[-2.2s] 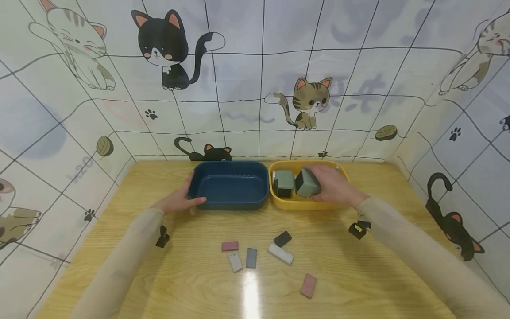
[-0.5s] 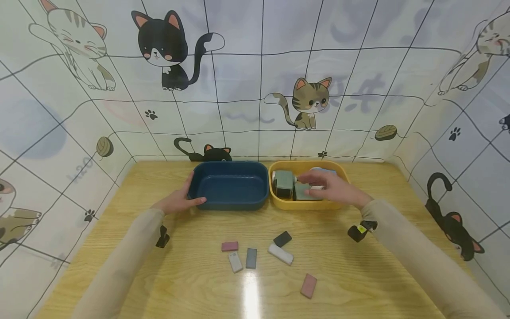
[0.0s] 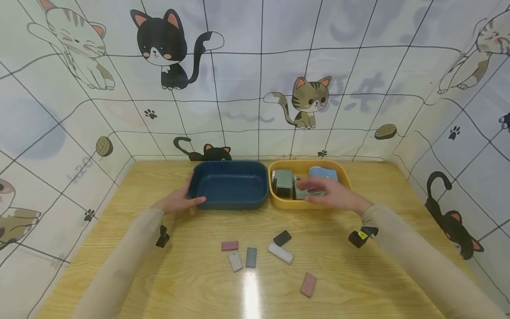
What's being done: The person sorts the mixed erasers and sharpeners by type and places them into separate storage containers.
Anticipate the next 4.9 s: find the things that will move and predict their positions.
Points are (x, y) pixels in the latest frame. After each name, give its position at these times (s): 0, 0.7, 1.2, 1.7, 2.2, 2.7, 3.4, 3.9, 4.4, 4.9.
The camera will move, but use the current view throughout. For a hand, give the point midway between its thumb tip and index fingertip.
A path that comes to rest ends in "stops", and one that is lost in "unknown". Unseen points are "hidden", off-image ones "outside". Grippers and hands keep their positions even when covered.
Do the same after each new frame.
black eraser: (282, 237) (282, 237) (282, 237) (282, 237) (282, 236) (282, 236) (280, 233) (278, 225) (276, 220) (272, 215)
right hand: (304, 192) (300, 209) (293, 225) (287, 231) (283, 239) (281, 240) (279, 237) (278, 229) (276, 223) (272, 218)

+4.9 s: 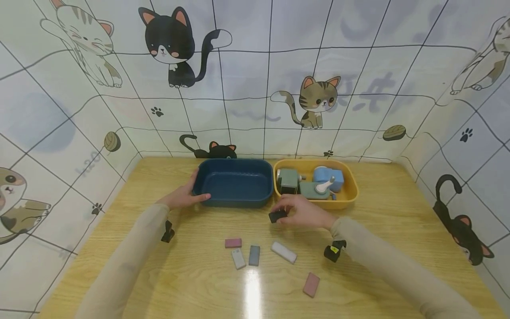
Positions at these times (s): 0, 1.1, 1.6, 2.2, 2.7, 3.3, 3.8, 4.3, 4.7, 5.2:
black eraser: (277, 215) (268, 198) (262, 191) (258, 182) (255, 174) (252, 168) (250, 169) (251, 173) (252, 176) (252, 178)
right hand: (277, 218) (266, 201) (260, 194) (255, 184) (253, 176) (249, 167) (248, 168) (249, 172) stops

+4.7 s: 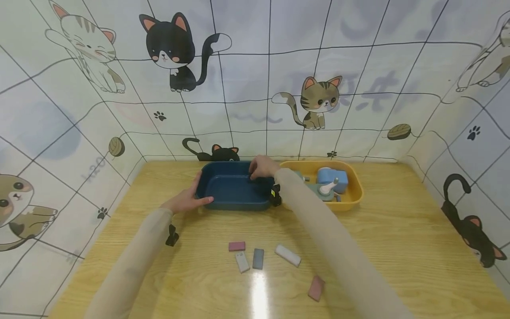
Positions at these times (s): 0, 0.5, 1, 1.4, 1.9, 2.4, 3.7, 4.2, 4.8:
right hand: (253, 175) (253, 175) (252, 176) (251, 182) (250, 192) (255, 204) (277, 232) (284, 245) (289, 255)

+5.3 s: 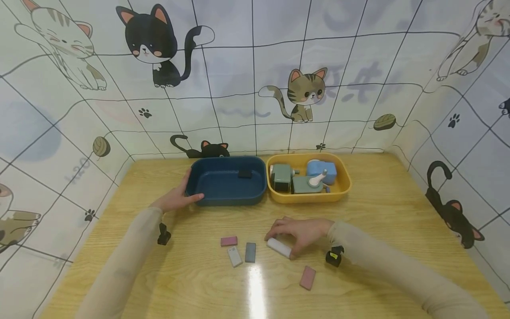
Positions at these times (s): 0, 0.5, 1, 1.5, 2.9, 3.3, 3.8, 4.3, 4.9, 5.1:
long white eraser: (279, 247) (276, 247) (275, 244) (274, 240) (254, 219) (249, 211) (246, 202) (243, 195) (237, 184) (238, 182)
right hand: (281, 250) (277, 249) (276, 245) (275, 240) (255, 221) (250, 213) (248, 203) (245, 195) (239, 184) (239, 182)

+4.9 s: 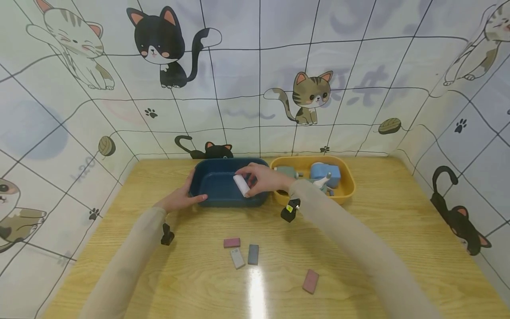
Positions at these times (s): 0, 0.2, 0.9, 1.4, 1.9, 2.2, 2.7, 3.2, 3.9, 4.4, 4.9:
long white eraser: (241, 185) (242, 183) (252, 177) (254, 180) (254, 190) stops
right hand: (243, 185) (243, 183) (253, 176) (255, 178) (254, 180) (254, 180) (258, 183) (260, 196) (275, 207) (287, 218) (296, 228)

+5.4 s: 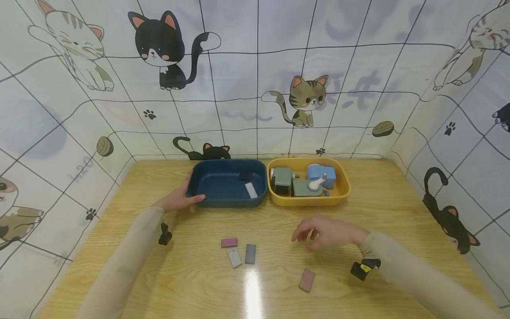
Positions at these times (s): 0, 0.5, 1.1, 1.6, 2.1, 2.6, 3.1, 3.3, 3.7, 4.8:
dusty pink eraser: (307, 280) (307, 280) (307, 280) (294, 268) (287, 257) (282, 246) (277, 236) (273, 231) (267, 225) (260, 204)
right hand: (302, 246) (309, 259) (313, 279) (299, 267) (294, 256) (288, 246) (283, 235) (279, 230) (273, 225) (266, 204)

